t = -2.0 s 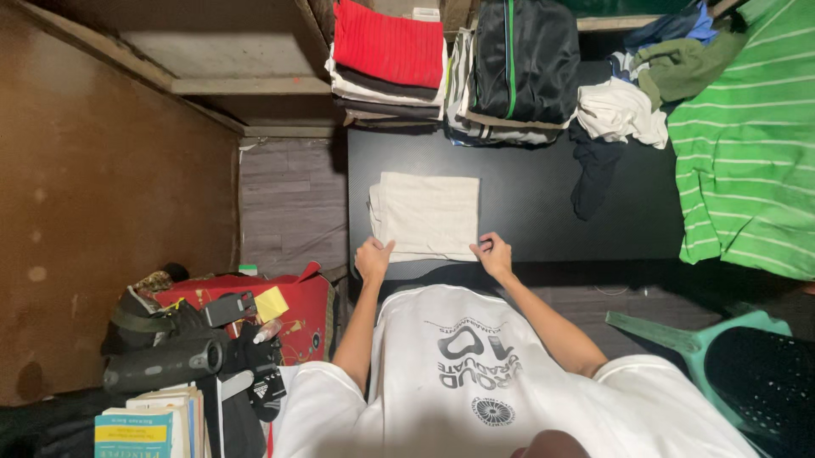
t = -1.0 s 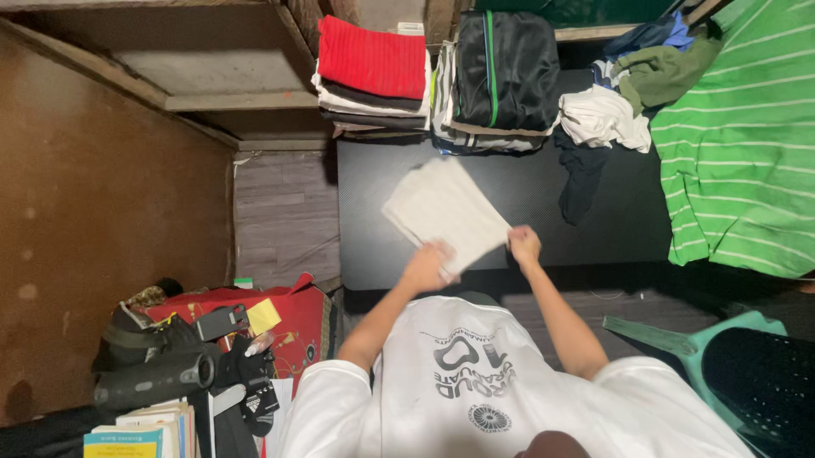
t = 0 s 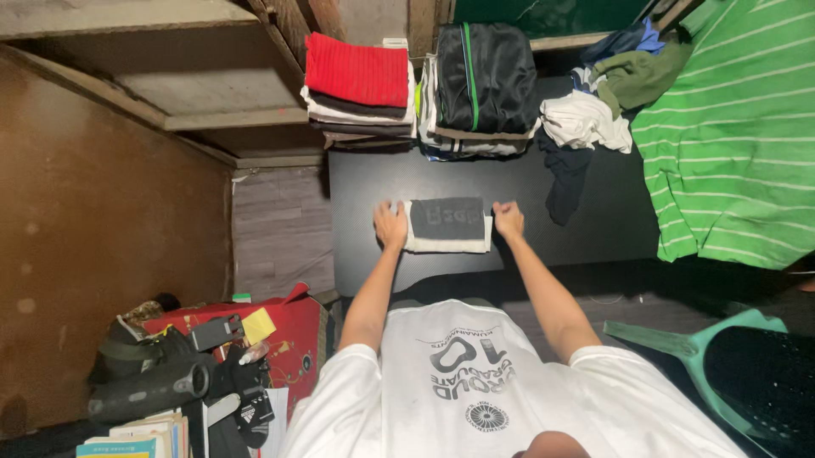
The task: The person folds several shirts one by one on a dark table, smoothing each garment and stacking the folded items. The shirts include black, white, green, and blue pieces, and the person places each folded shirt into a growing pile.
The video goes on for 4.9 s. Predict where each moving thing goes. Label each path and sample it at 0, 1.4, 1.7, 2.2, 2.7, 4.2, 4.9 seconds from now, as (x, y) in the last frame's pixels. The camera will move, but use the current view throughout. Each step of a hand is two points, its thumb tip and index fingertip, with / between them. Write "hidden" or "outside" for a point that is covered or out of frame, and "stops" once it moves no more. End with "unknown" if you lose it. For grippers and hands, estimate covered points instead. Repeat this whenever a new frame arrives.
cream shirt with gray panel: (447, 225) (354, 63) (370, 56) stops
plain white T-shirt: (583, 122) (583, 122) (583, 122) (592, 115) (654, 95) (585, 196) (437, 142)
left hand: (403, 201)/(389, 200) (322, 48)/(292, 43) (391, 65)/(360, 33) (439, 71)/(414, 44) (579, 87)/(573, 71) (476, 205)/(519, 102) (355, 97)/(412, 59)
right hand: (490, 196)/(499, 205) (399, 97)/(418, 69) (447, 149)/(450, 145) (586, 133)/(596, 116) (723, 86)/(728, 76) (707, 160)/(776, 114) (558, 170)/(551, 150)

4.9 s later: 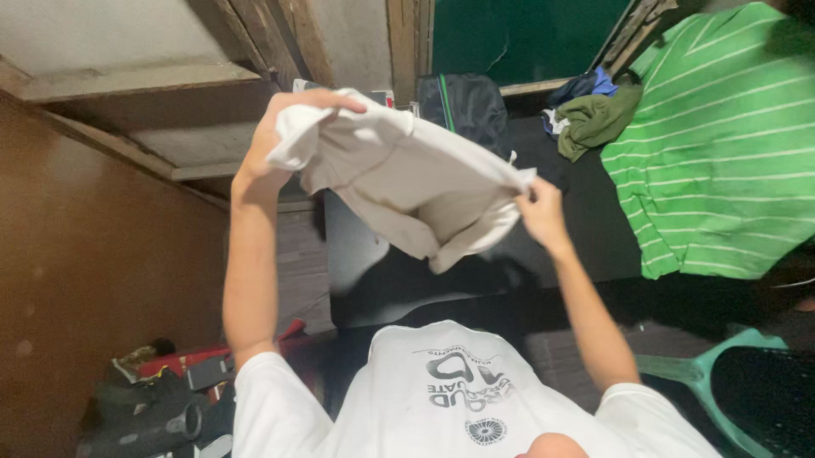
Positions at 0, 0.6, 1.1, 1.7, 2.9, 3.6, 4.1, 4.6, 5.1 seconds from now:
plain white T-shirt: (407, 178) (481, 208) (468, 334) (442, 254) (467, 258) (448, 250) (429, 251) (436, 256) (417, 254)
left hand: (313, 135)/(362, 106) (302, 214)/(314, 187) (278, 309)/(297, 306) (347, 231)/(353, 214) (482, 217)/(481, 212) (543, 208)/(545, 205) (520, 208)/(517, 204) (420, 214)/(415, 218) (316, 262)/(321, 276)
right hand: (516, 195)/(508, 179) (645, 160)/(635, 147) (661, 285)/(644, 270) (512, 220)/(526, 213) (563, 243)/(571, 239) (571, 234)/(581, 234) (523, 274)/(532, 261) (523, 283)/(525, 274) (500, 269)/(494, 265)

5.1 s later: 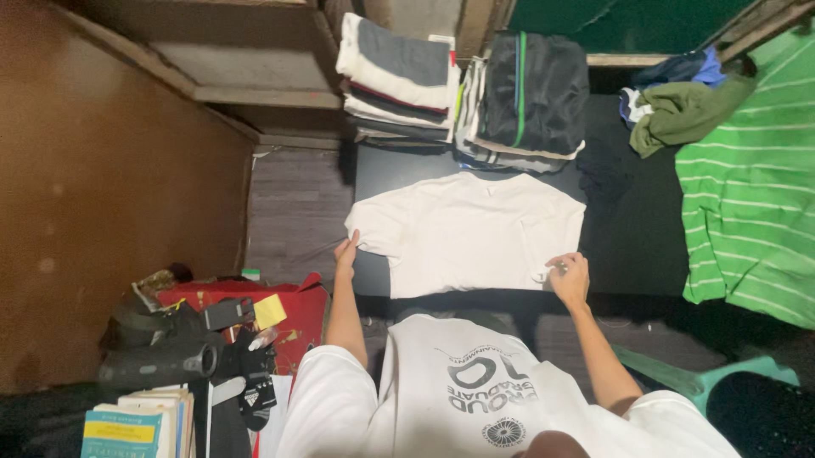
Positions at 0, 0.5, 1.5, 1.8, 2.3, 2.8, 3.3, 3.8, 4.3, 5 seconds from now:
plain white T-shirt: (465, 233) (459, 239) (494, 243) (500, 242) (499, 234) (485, 236) (456, 242) (447, 240) (442, 249) (460, 221)
left hand: (358, 222)/(359, 235) (356, 225)/(344, 231) (430, 250)/(416, 221) (514, 226)/(509, 224) (609, 229)/(611, 206) (582, 241)/(574, 225) (466, 202)/(467, 189) (449, 215)/(459, 199) (427, 207)/(423, 183) (398, 247)/(366, 224)
right hand: (553, 268)/(547, 263) (514, 252)/(512, 248) (570, 280)/(590, 279) (575, 284)/(589, 285) (586, 278)/(593, 282) (564, 274)/(572, 277) (461, 312)/(454, 280) (463, 308)/(475, 300) (483, 315)/(489, 303) (545, 218)/(584, 212)

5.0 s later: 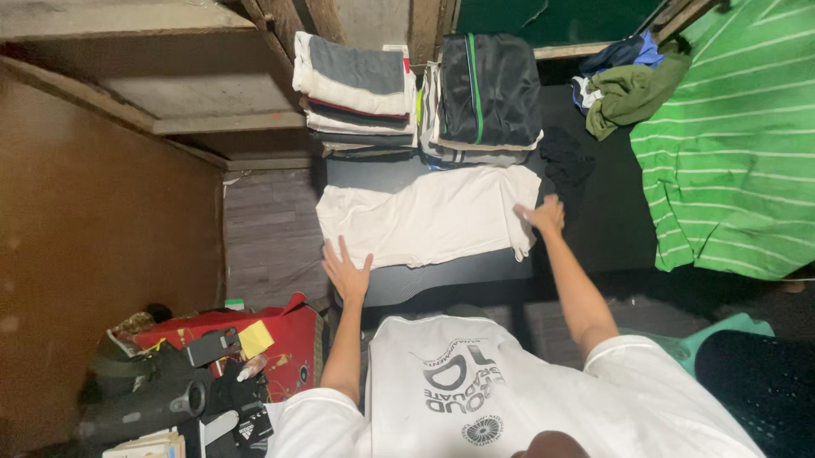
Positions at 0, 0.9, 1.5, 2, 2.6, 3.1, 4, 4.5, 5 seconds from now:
plain white T-shirt: (430, 219) (447, 241) (453, 243) (400, 245) (378, 246) (382, 245) (462, 242) (463, 246) (464, 232)
left hand: (373, 253)/(338, 234) (371, 269)/(345, 264) (389, 272)/(355, 240) (345, 229)/(363, 229) (340, 259)/(335, 247) (343, 240)/(329, 234) (423, 306)/(435, 296) (428, 285)/(432, 278) (422, 201)/(409, 188)
right hand: (512, 205)/(548, 194) (543, 262)/(546, 278) (561, 253)/(574, 269) (438, 212)/(445, 200) (433, 235)/(437, 230) (424, 201)/(434, 187) (496, 294)/(503, 297) (514, 283)/(517, 279) (509, 201)/(518, 207)

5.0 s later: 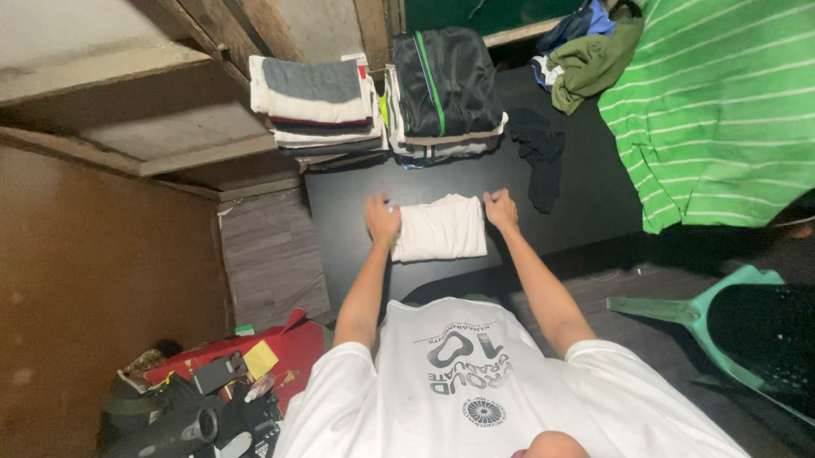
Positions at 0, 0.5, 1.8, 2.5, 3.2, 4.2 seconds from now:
plain white T-shirt: (439, 229) (431, 240) (305, 85) stops
black tank top: (539, 154) (539, 154) (539, 154) (525, 173) (452, 147) (403, 156)
left hand: (396, 205)/(383, 194) (405, 233)/(397, 240) (352, 93)/(305, 59) (426, 135)/(414, 130) (408, 149)/(401, 122) (301, 156)/(324, 130)
right hand: (481, 192)/(492, 197) (456, 237)/(462, 237) (407, 139)/(408, 140) (535, 169)/(538, 158) (513, 146)/(514, 101) (471, 145)/(480, 117)

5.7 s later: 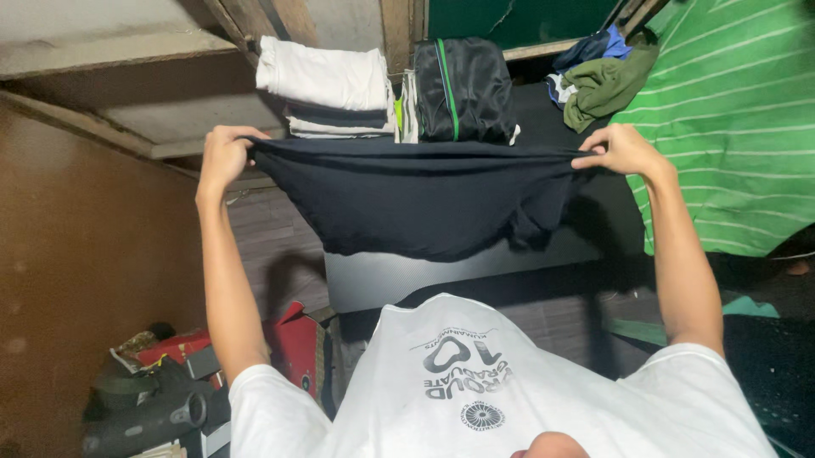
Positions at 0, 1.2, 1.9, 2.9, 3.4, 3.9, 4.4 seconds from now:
black tank top: (420, 191) (435, 234) (435, 221) (438, 210) (434, 211) (386, 216) (386, 216)
left hand: (243, 147)/(266, 140) (340, 320)/(342, 308) (323, 263)/(323, 260) (362, 236)/(341, 229) (360, 241)/(341, 229) (341, 226)/(353, 239) (353, 248)/(359, 257)
right hand: (576, 167)/(582, 152) (552, 250)/(568, 246) (571, 229)/(577, 226) (551, 216)/(560, 218) (547, 188)/(558, 187) (356, 258)/(357, 248) (439, 185)/(447, 180)

